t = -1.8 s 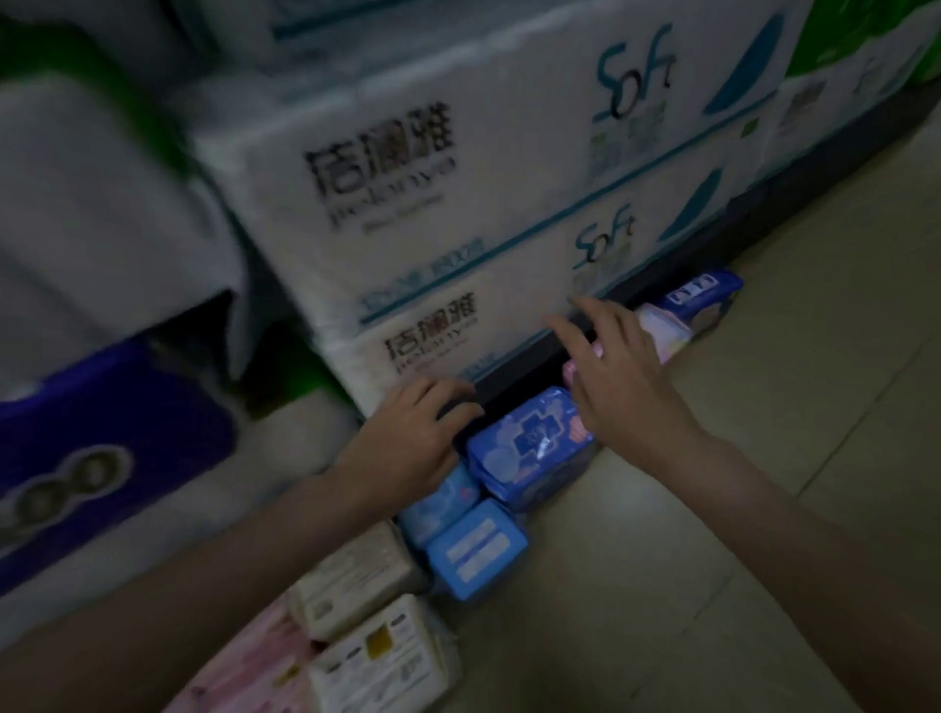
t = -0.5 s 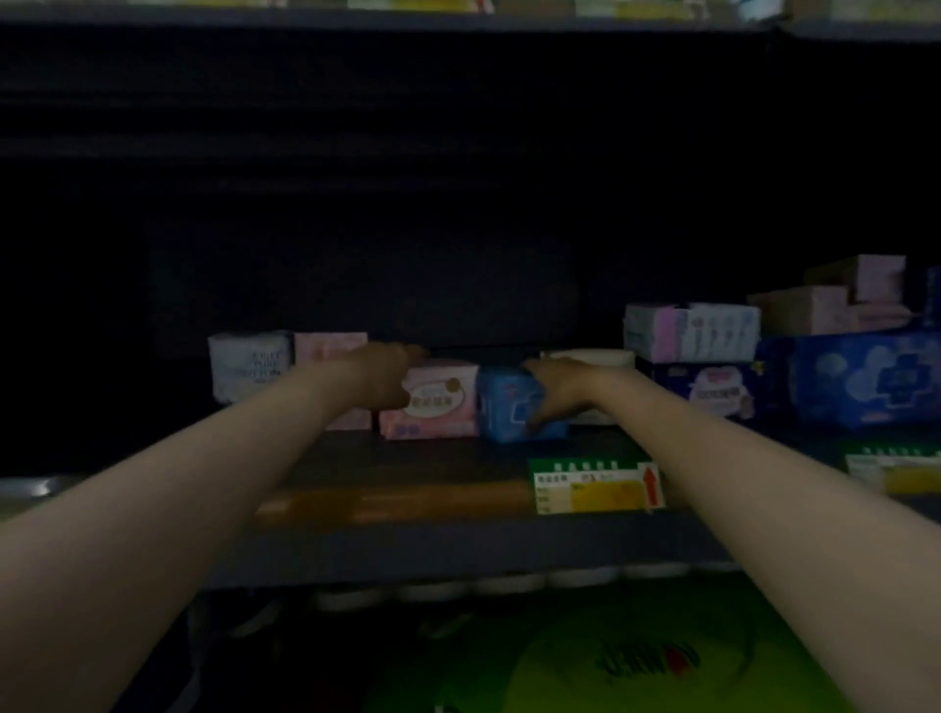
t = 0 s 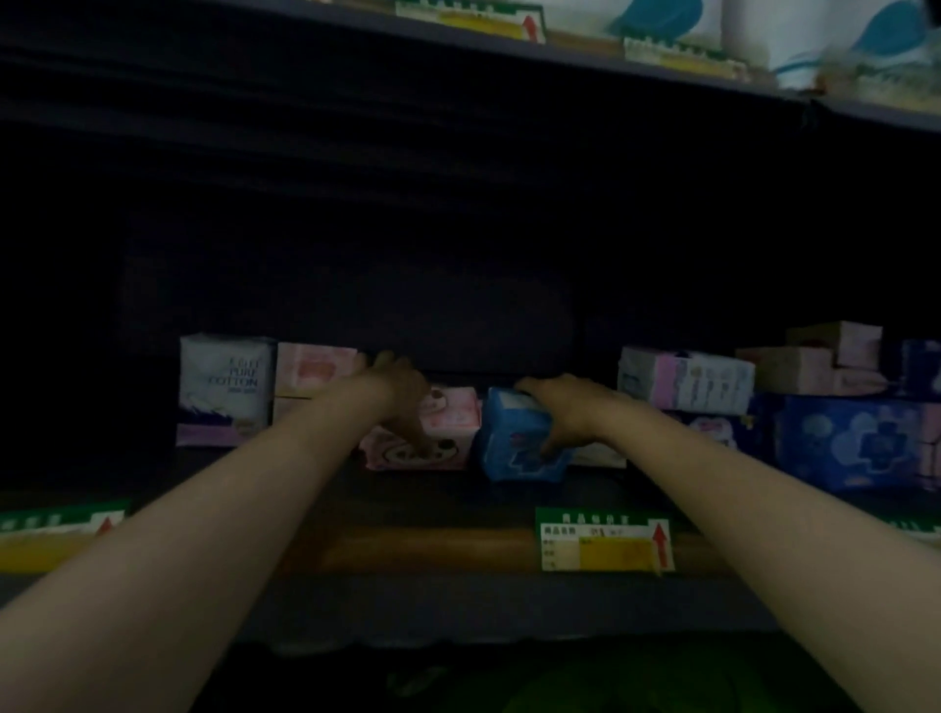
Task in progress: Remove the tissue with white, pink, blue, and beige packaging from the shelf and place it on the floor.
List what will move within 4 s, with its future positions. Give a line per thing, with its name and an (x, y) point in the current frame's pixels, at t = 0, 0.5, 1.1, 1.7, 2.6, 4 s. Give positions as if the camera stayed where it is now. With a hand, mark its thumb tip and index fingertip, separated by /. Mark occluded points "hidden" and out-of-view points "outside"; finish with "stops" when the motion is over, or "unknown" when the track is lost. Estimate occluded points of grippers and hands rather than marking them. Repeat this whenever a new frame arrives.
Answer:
pink soft pack with oval label: (426, 429) outside outside outside outside hidden
light blue pack with cross logo: (522, 435) outside outside outside outside outside
beige soft pack: (597, 450) (597, 450) hidden hidden hidden (579, 430)

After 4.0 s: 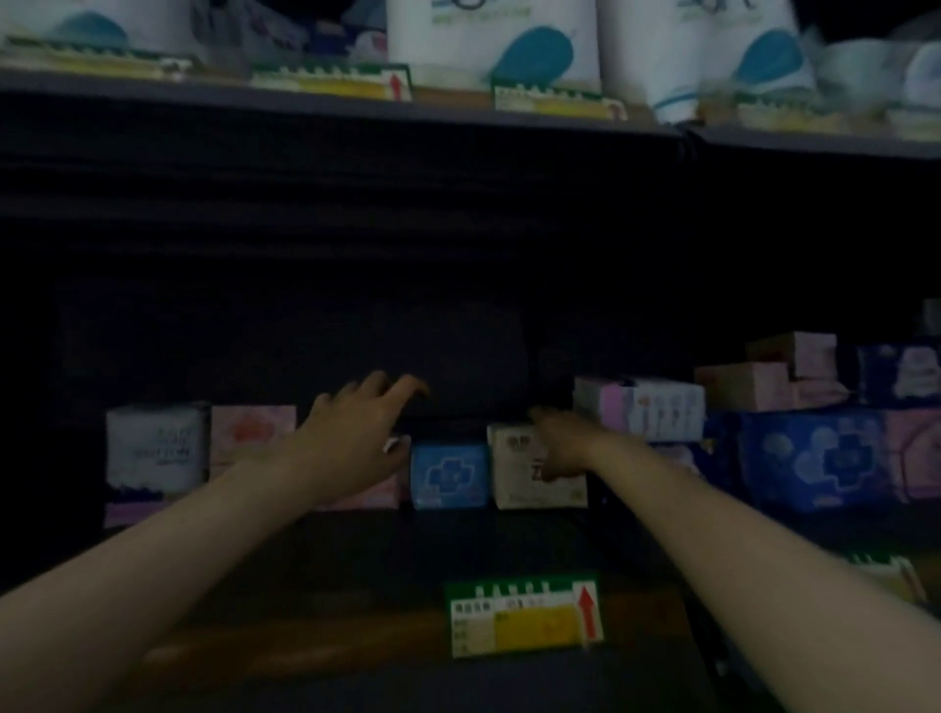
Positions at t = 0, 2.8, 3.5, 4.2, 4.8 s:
beige soft pack: (537, 468) outside hidden hidden hidden
white Pure Cotton pack: (641, 407) outside outside hidden outside
left hand: (413, 431)/(432, 373) outside unknown

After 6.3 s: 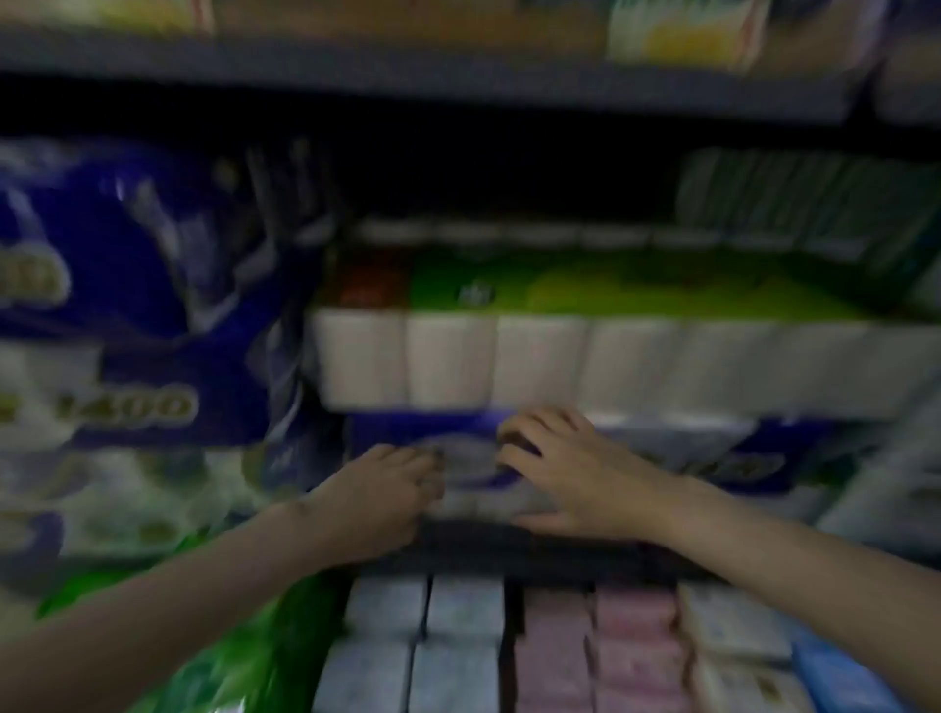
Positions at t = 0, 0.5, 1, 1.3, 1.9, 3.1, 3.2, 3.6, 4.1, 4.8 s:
pink soft pack with oval label: (480, 4) (480, 4) (480, 4) (480, 4) outside outside outside (811, 686) outside outside
light blue pack with cross logo: (579, 16) (579, 16) (566, 21) (560, 15) outside outside (920, 169) (686, 630) (601, 672) (590, 671)
left hand: (409, 529)/(422, 508) outside outside outside outside outside outside/(848, 83) (664, 616)/(635, 577) (571, 668)/(548, 631) outside
right hand: (512, 518)/(507, 462) outside (562, 43)/outside (550, 31)/outside outside outside outside (817, 706)/(844, 675) outside/(745, 627) outside

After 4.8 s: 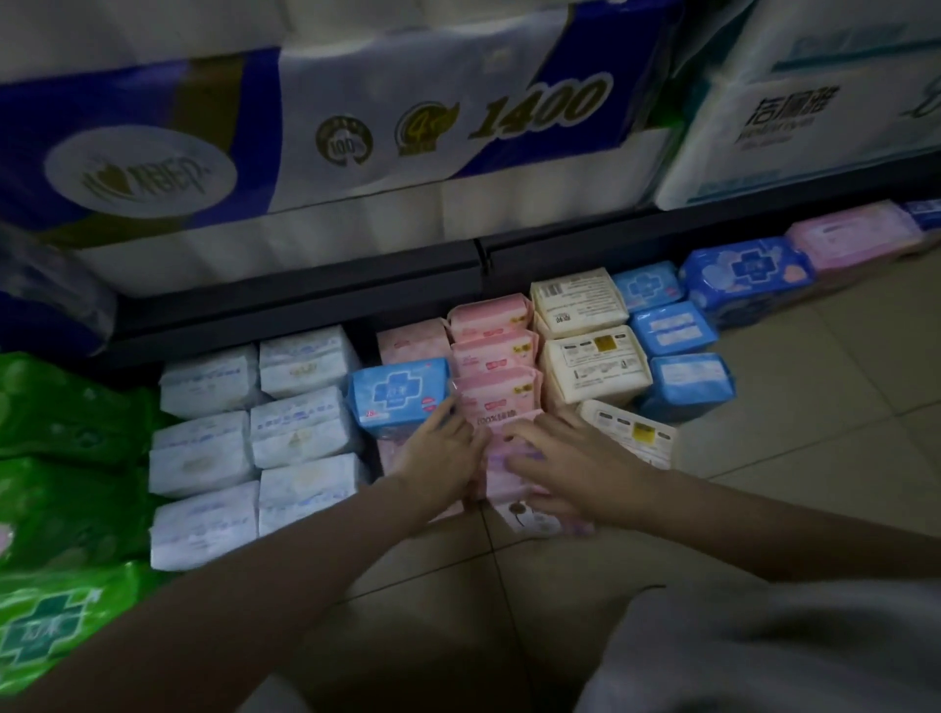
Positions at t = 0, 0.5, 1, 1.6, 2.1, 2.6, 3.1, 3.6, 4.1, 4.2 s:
pink soft pack with oval label: (504, 444) (514, 427) (509, 431) stops
beige soft pack: (629, 438) (629, 438) (629, 438) (629, 438) (629, 438) (629, 438) (671, 458) (639, 436) (626, 425) (626, 425)
pink soft pack with oval label: (532, 497) (528, 494) (528, 492) (513, 480) stops
light blue pack with cross logo: (400, 394) (400, 394) (400, 394) (414, 378) (398, 391) (555, 339) (722, 424) (713, 435) (723, 429) (723, 429)
left hand: (469, 472)/(471, 429) (485, 444)/(480, 392) (487, 456)/(466, 402) (419, 413)/(418, 350) (400, 403)/(380, 363) (516, 348)/(521, 301) (638, 472)/(673, 423) (634, 436)/(631, 378) outside outside
right hand: (542, 510)/(515, 469) (536, 511)/(505, 458) (559, 545)/(550, 472) (531, 524)/(507, 440) (436, 397)/(438, 310) (563, 361)/(555, 295) (745, 447)/(731, 382) (710, 424)/(702, 375) outside unknown

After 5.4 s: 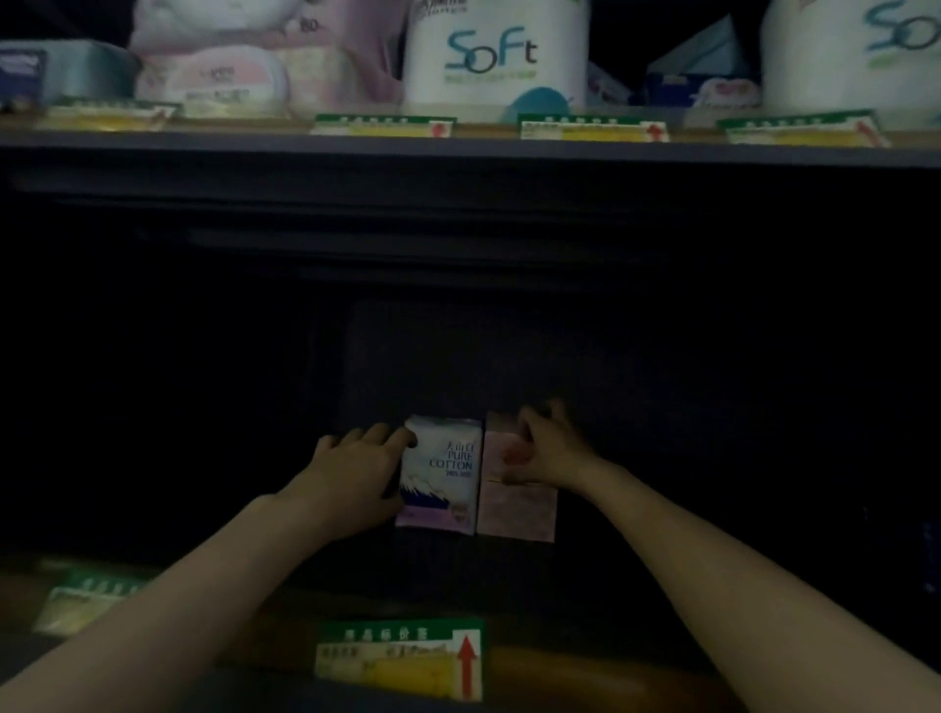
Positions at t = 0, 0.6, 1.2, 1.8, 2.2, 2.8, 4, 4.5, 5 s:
small pink box: (513, 445) (524, 441) (412, 522) outside hidden hidden hidden hidden hidden
small pink box: (516, 510) (516, 510) (538, 515) outside hidden hidden hidden hidden hidden
left hand: (412, 482)/(423, 418) (467, 480)/(445, 382) (426, 511)/(397, 458) outside unknown
right hand: (503, 486)/(515, 440) (504, 438)/(526, 400) (524, 507)/(542, 472) outside unknown

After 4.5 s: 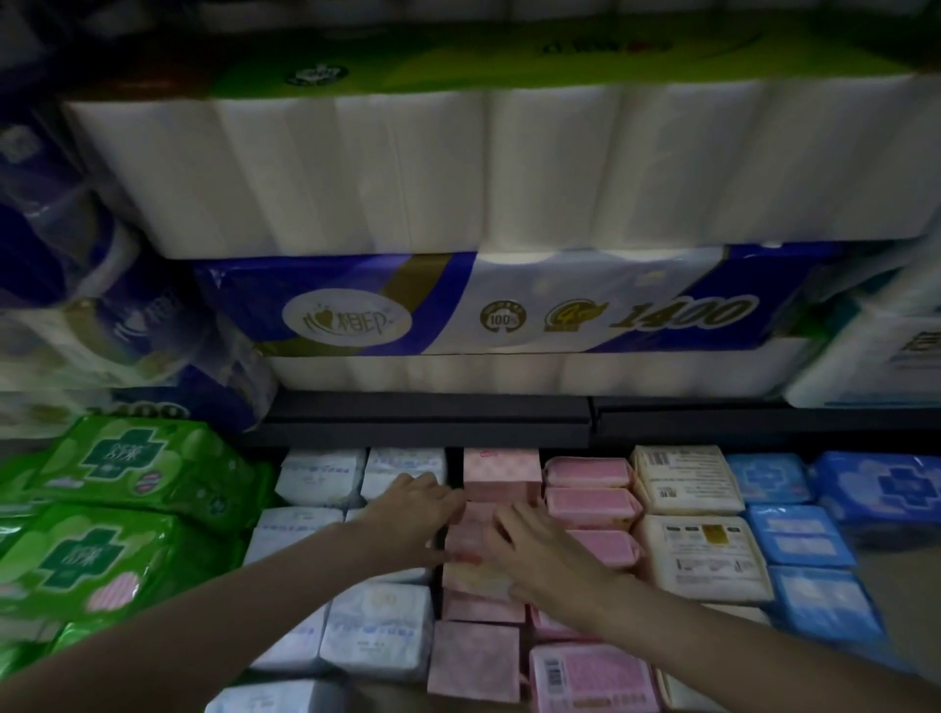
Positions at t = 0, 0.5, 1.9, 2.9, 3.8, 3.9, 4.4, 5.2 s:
small pink box: (482, 548) (498, 511) (498, 511) (498, 511) (498, 511) (498, 511) hidden hidden
white Pure Cotton pack: hidden hidden outside hidden outside outside (879, 638) outside
navy blue soft pack: outside outside outside outside (899, 211) (906, 263) (935, 504) outside
left hand: (472, 545)/(460, 502) (415, 399)/(441, 378) outside unknown
right hand: (531, 615)/(493, 562) (504, 405)/(479, 385) outside outside unknown

